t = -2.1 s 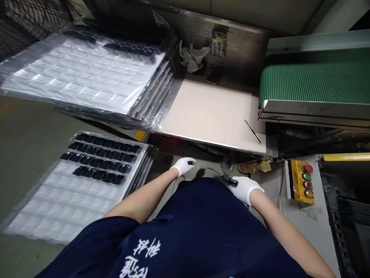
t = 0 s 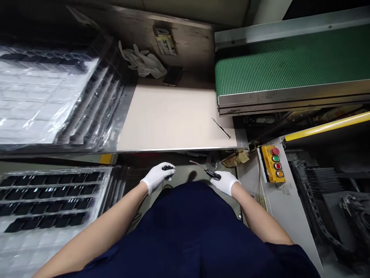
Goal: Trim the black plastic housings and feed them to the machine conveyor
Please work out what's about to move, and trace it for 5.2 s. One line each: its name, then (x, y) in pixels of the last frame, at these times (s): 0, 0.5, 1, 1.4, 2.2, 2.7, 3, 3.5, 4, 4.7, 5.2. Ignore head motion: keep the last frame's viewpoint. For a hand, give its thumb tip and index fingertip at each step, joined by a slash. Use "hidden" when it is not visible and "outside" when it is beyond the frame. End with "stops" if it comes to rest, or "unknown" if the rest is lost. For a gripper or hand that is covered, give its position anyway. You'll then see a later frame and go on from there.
black air blow gun: (212, 174) (235, 158) hidden hidden hidden hidden hidden hidden hidden hidden hidden
black plastic housing: (168, 168) (158, 136) (135, 99) (123, 91) (108, 118) (107, 110) (64, 72) (58, 70) (58, 82) (67, 82) (98, 85)
white wiping cloth: (149, 63) (149, 63) (149, 63) (149, 63) (143, 56) (133, 47) (114, 64) (120, 89) (125, 95) (110, 94) (135, 88)
left hand: (178, 168)/(176, 167) (158, 143)/(173, 131) (133, 105)/(152, 95) (122, 94)/(140, 87) (103, 111)/(123, 112) (99, 106)/(119, 107) (56, 69)/(81, 66) (47, 66)/(85, 67) (42, 76)/(87, 81) (62, 77)/(84, 71) (88, 75)/(117, 75)
right hand: (212, 179)/(215, 180) (235, 149)/(237, 151) unknown

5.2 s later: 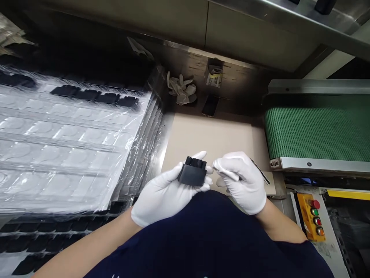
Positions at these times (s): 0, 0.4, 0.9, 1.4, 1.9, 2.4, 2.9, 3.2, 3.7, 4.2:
white wiping cloth: (225, 171) (220, 163) (222, 141) (217, 128) (222, 132) (222, 141) (211, 145) (212, 140) (217, 134) (220, 143)
left hand: (185, 163)/(205, 154) (186, 167)/(206, 154) (191, 164)/(205, 149) (189, 162)/(205, 149) (190, 163)/(206, 150) (185, 158)/(206, 160) (187, 163)/(208, 155) (187, 161)/(207, 154) (186, 158)/(208, 168) (187, 158)/(207, 170)
right hand: (221, 171)/(215, 166) (215, 179)/(202, 181) (210, 174)/(209, 179) (211, 170)/(199, 165) (211, 173)/(198, 167) (223, 168)/(205, 158) (212, 174)/(202, 175) (213, 173)/(200, 170) (214, 168)/(202, 164) (225, 168)/(207, 164)

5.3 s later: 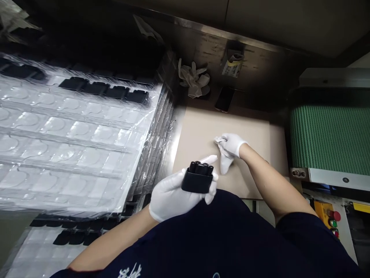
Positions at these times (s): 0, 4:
right hand: (217, 141)/(219, 145) outside

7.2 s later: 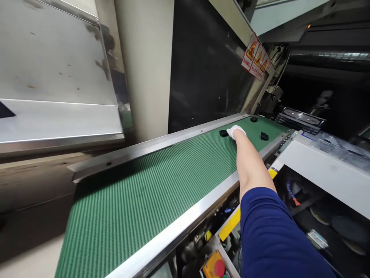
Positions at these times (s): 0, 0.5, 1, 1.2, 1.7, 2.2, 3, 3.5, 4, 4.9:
black plastic housing: (224, 133) (212, 133) outside outside hidden hidden hidden hidden hidden hidden

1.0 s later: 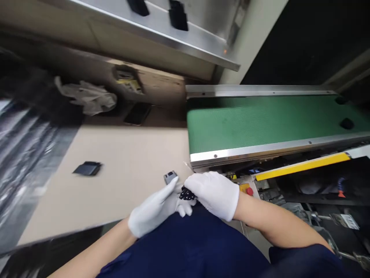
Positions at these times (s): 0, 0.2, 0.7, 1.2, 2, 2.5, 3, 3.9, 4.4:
slim metal trimming knife: (189, 168) (189, 168) (186, 171) (189, 171) (186, 179) (170, 196) (153, 204) (192, 173) (192, 173)
black plastic housing: (187, 193) (164, 203) (140, 217) (137, 220) (144, 215) (145, 213) (141, 206) (156, 224) (257, 224)
right hand: (193, 194)/(191, 191) (161, 209)/(154, 206) (186, 178)/(184, 173) (192, 174)/(191, 171) (172, 185)/(173, 179) (145, 212)/(148, 206) (139, 205)/(151, 209) (170, 206)/(152, 234) (278, 239)/(262, 221)

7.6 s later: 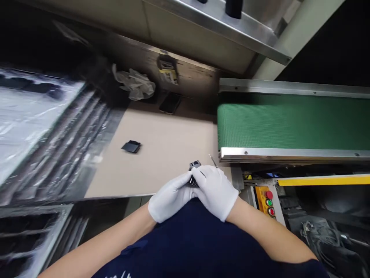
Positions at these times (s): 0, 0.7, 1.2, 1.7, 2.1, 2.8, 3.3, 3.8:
slim metal trimming knife: (213, 161) (210, 164) (203, 179) (184, 205) hidden hidden hidden (206, 166)
black plastic housing: (194, 180) (132, 219) (158, 211) (165, 217) (160, 223) (160, 219) (159, 214) (155, 216)
left hand: (194, 173)/(205, 175) (150, 246)/(153, 206) (168, 236)/(171, 209) (177, 240)/(176, 221) (174, 246)/(178, 226) (174, 241)/(175, 225) (171, 235)/(172, 221) (163, 236)/(169, 208)
right hand: (195, 187)/(191, 176) (212, 167)/(211, 167) (200, 186)/(191, 177) (187, 206)/(185, 203) (183, 216)/(171, 204) (184, 219)/(170, 203) (178, 213)/(164, 197) (208, 172)/(204, 162)

